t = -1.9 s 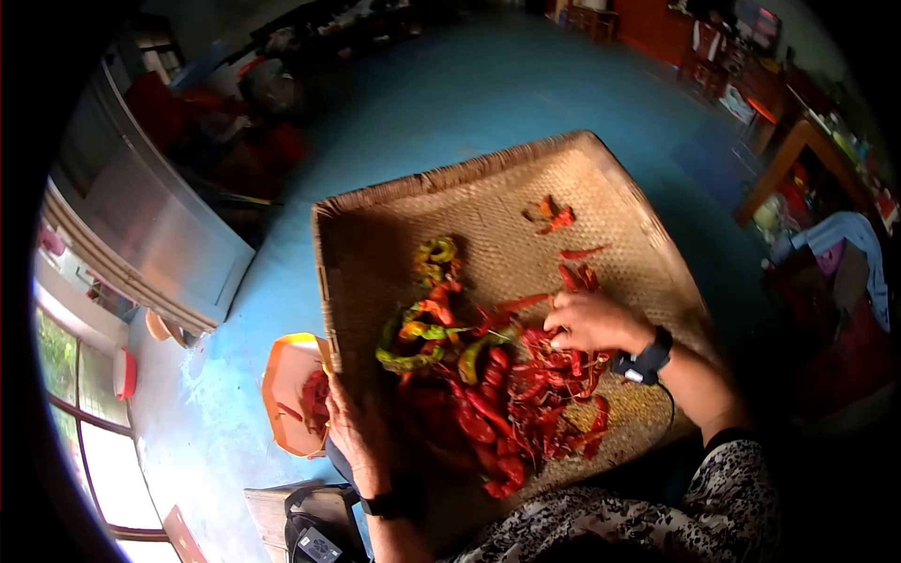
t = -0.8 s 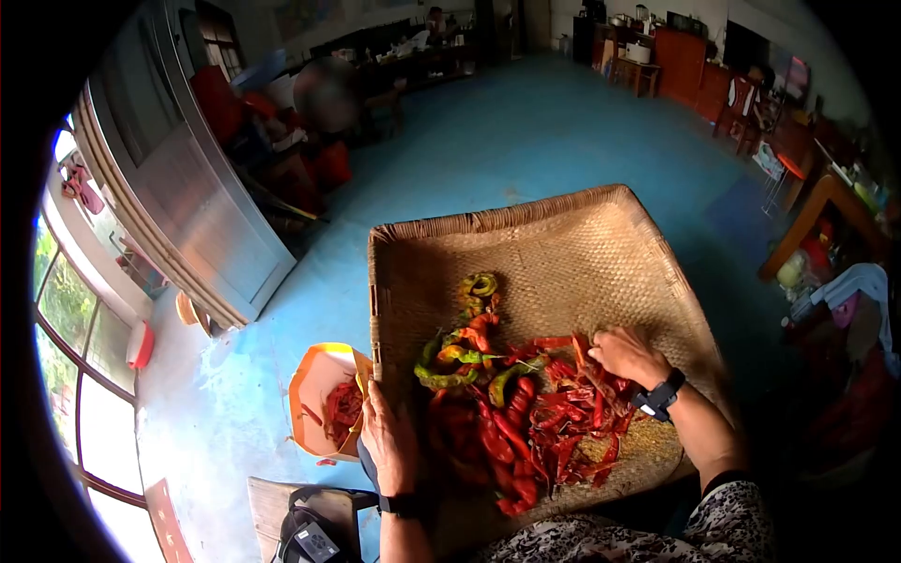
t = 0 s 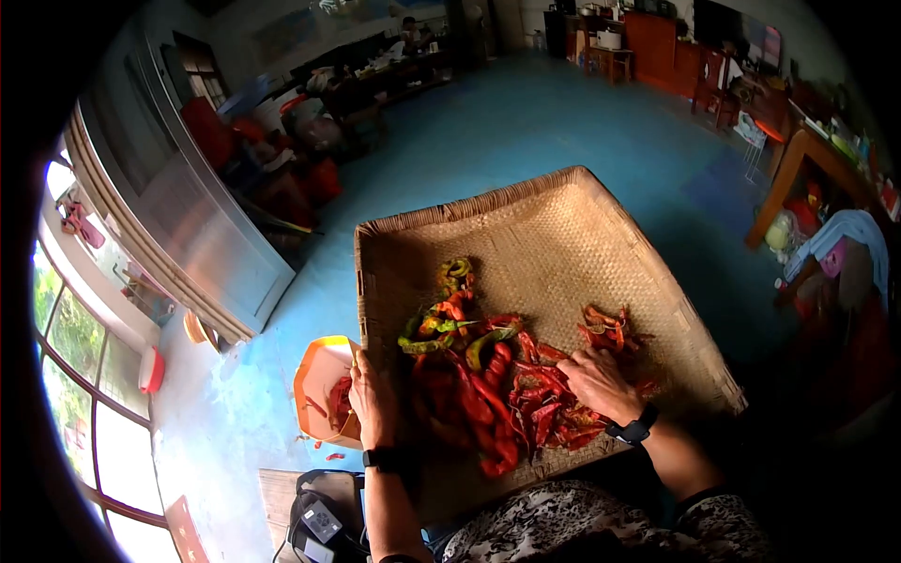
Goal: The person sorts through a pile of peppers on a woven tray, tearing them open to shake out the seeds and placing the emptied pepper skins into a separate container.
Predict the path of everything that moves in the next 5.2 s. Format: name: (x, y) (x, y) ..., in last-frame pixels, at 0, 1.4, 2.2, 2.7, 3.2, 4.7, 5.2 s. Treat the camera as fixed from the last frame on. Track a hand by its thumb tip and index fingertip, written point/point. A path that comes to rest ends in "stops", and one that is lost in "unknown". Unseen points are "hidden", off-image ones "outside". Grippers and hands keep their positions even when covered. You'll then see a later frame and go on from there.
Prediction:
dried red pepper: hidden (575, 383) (443, 355) hidden hidden hidden hidden
dried red pepper: hidden hidden hidden hidden (599, 373) (582, 388) (452, 363)
left hand: (383, 370)/(358, 347) (582, 388)/(578, 372) (438, 363)/(436, 352) (390, 363)/(378, 346) (514, 393)/(517, 379) (584, 405)/(581, 373) (463, 378)/(469, 369)
right hand: (571, 372)/(571, 368) (585, 388)/(580, 374) (591, 386)/(593, 379) (600, 385)/(599, 364) (604, 382)/(602, 369) (589, 395)/(588, 372) (599, 384)/(607, 354)

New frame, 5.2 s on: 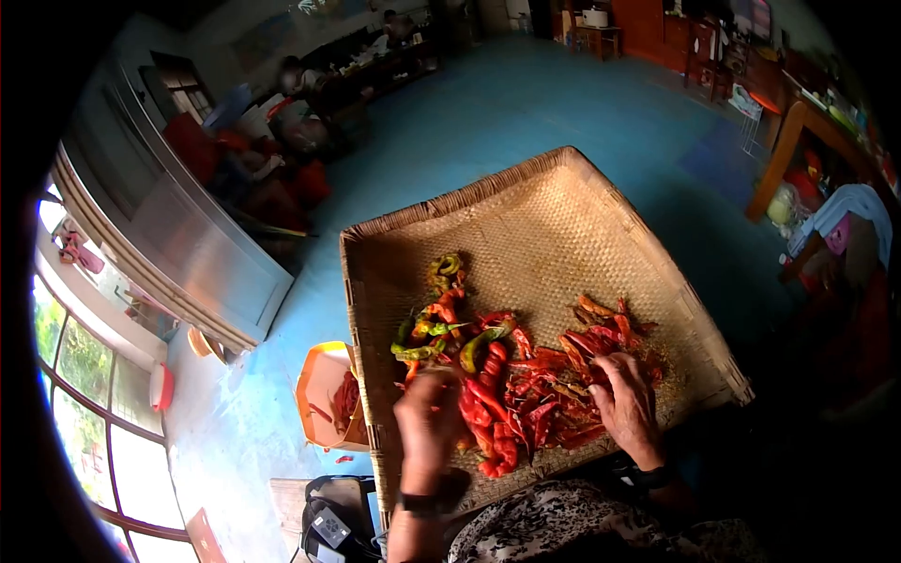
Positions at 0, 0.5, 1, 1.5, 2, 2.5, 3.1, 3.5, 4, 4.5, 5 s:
dried red pepper: hidden hidden (610, 366) (601, 383) (536, 391) hidden hidden hidden hidden hidden hidden
dried red pepper: hidden hidden hidden hidden hidden hidden (601, 343) (594, 385) (562, 391) (284, 367) hidden
left hand: (452, 386)/(457, 377) (404, 371)/(399, 356) (581, 414)/(584, 391) (598, 407)/(597, 382) (540, 406)/(537, 398) (326, 376)/(308, 356) (535, 407)/(538, 389) (591, 400)/(592, 379) (561, 401)/(562, 391) (285, 367)/(271, 356) (422, 352)/(423, 333)
right hand: (596, 384)/(603, 352) (602, 382)/(603, 376) (613, 375)/(616, 355) (604, 381)/(608, 355) (592, 387)/(598, 361) (611, 390)/(612, 378) (603, 359)/(602, 352) (604, 390)/(605, 383) (590, 394)/(592, 367) (640, 370)/(643, 360) (621, 321)/(621, 294)

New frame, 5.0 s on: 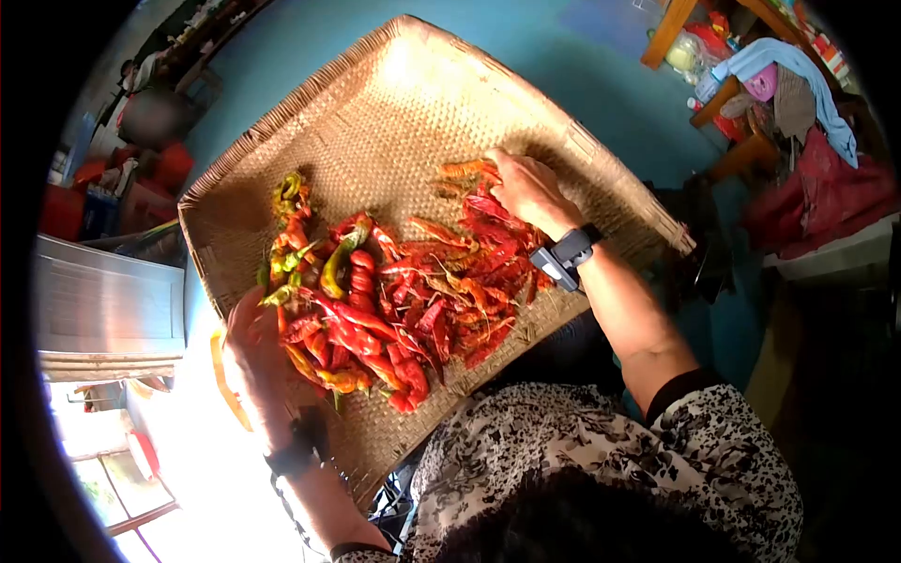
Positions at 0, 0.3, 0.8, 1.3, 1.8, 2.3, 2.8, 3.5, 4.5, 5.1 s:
long thin red pepper: (491, 175) (485, 199) (449, 279) (188, 352) hidden hidden hidden hidden hidden hidden
dried orange pepper: (465, 169) (465, 169) (465, 169) (456, 171) (459, 173) (394, 309) (203, 373) hidden hidden hidden
dried dark red pepper: hidden hidden (478, 212) (478, 212) (478, 212) (478, 212) (480, 211) (322, 331) hidden hidden
left hand: (266, 306)/(260, 283) (432, 286)/(423, 259) (459, 290)/(460, 276) (191, 363)/(168, 363) (368, 304)/(359, 282) (402, 316)/(399, 311) (201, 381)/(203, 361) (309, 318)/(308, 318) (446, 323)/(448, 318) (223, 355)/(223, 336)
right hand: (500, 184)/(492, 152) (502, 197)/(500, 186) (469, 280)/(459, 266) (476, 182)/(474, 171) (476, 176)/(477, 176) (419, 327)/(424, 315) (499, 210)/(508, 210) (467, 283)/(465, 266) (459, 325)/(460, 313) (534, 250)/(532, 217)

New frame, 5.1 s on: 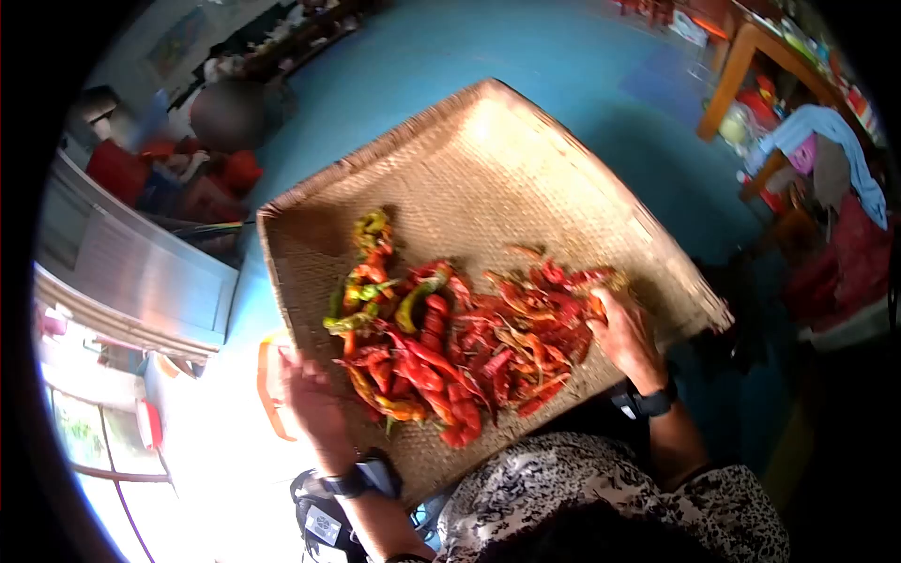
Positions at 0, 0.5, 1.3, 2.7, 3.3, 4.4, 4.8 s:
long orange-red pepper: (597, 307) (569, 328) (295, 341) hidden hidden hidden hidden
dried red pepper: (591, 276) (591, 276) (591, 276) (583, 275) (505, 363) hidden hidden
slender dried red pepper: hidden hidden hidden hidden hidden (539, 316) (523, 328)
left hand: (293, 362)/(295, 344) (563, 381)/(556, 349) (318, 358)/(320, 351) (335, 362)/(335, 347) (497, 365)/(506, 368) (512, 369)/(510, 349) (517, 359)/(516, 350)
right hand: (594, 316)/(596, 287) (558, 342)/(561, 326) (566, 334)/(550, 345) (600, 277)/(595, 270) (513, 368)/(518, 359) (550, 318)/(554, 315) (513, 373)/(523, 360)

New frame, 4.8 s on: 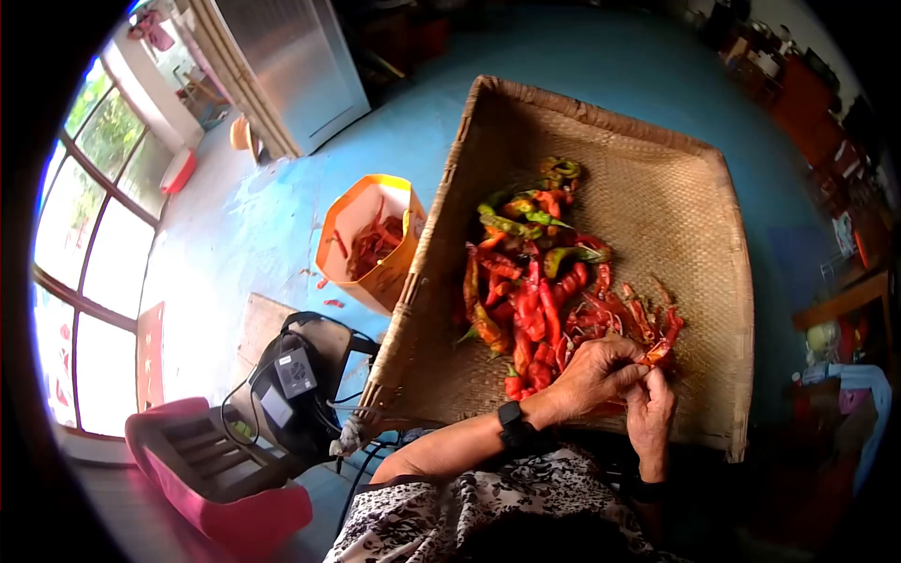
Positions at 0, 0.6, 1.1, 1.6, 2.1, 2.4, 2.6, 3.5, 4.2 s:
slender dried red pepper: (662, 345) (339, 173) hidden hidden hidden hidden hidden hidden hidden
dried orange-red pepper: hidden hidden hidden (645, 357) (609, 356) (526, 268) (346, 193) hidden hidden
small curled red pepper: (674, 319) (674, 319) (674, 319) (674, 319) (674, 319) (674, 319) (674, 319) (597, 351) hidden
left hand: (643, 364)/(642, 357) (357, 188)/(359, 192) (543, 267)/(538, 242) (648, 370)/(655, 359) (639, 359)/(637, 358) (553, 281)/(556, 274) (357, 203)/(365, 197) (624, 361)/(628, 350) (492, 239)/(489, 215)
right hand: (629, 372)/(632, 369) (637, 372)/(642, 362) (635, 368)/(640, 366) (657, 357)/(659, 353) (632, 356)/(634, 352) (700, 322)/(695, 312) (691, 315)/(698, 303) (631, 362)/(637, 354) (678, 293)/(678, 294)

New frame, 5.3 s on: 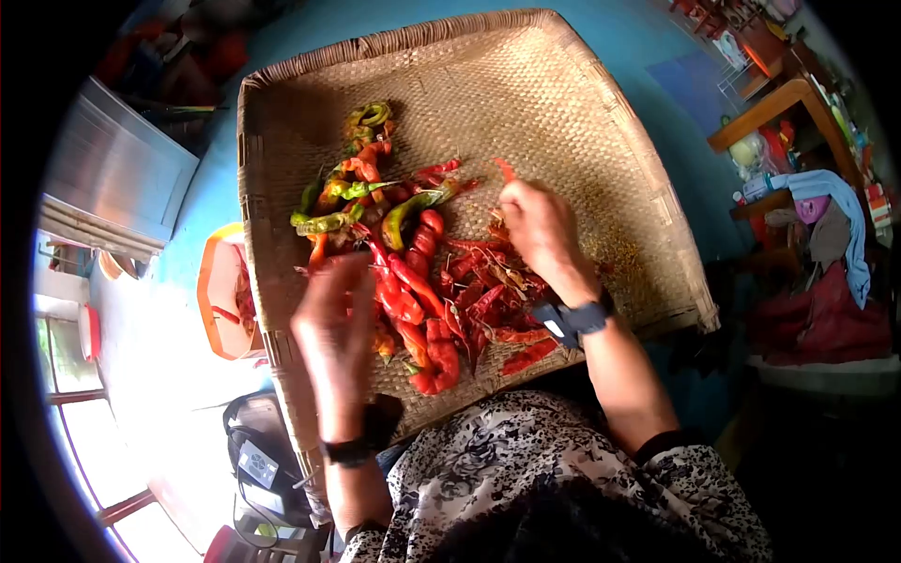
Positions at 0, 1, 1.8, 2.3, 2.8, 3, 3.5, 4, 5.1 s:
few dried red peppers: (438, 172) (411, 176) (529, 262) (546, 304) (526, 302) (517, 310) hidden hidden hidden
left hand: (369, 276)/(362, 251) (222, 276)/(223, 256) (504, 291)/(496, 256) (447, 291)/(439, 280) (369, 296)/(343, 260) (501, 343)/(491, 314) (363, 311)/(364, 284) (455, 336)/(448, 309) (395, 297)/(389, 273)
right hand: (513, 197)/(509, 202) (402, 185)/(417, 162) (523, 262)/(520, 259) (551, 275)/(552, 265) (510, 299)/(513, 289) (493, 314)/(500, 304) (524, 292)/(511, 291) (493, 315)/(489, 309) (569, 243)/(575, 239)

